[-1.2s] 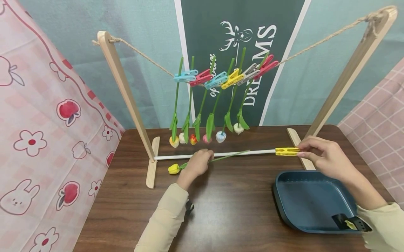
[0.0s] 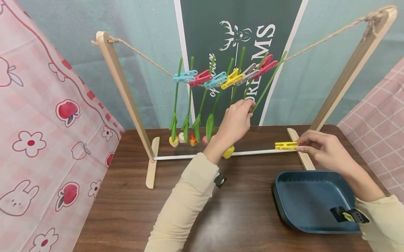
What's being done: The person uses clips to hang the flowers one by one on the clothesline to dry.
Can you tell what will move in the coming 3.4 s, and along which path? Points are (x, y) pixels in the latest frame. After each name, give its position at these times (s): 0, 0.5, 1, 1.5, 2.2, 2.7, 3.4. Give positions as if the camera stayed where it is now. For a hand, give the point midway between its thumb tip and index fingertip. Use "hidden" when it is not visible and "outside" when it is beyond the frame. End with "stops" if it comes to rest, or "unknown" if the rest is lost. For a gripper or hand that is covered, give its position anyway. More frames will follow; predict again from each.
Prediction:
yellow clothespin: (287, 146) (291, 109) (298, 64) (290, 55) (286, 66) (288, 64) (286, 58)
right hand: (305, 147) (311, 108) (321, 57) (314, 43) (308, 57) (307, 56) unknown

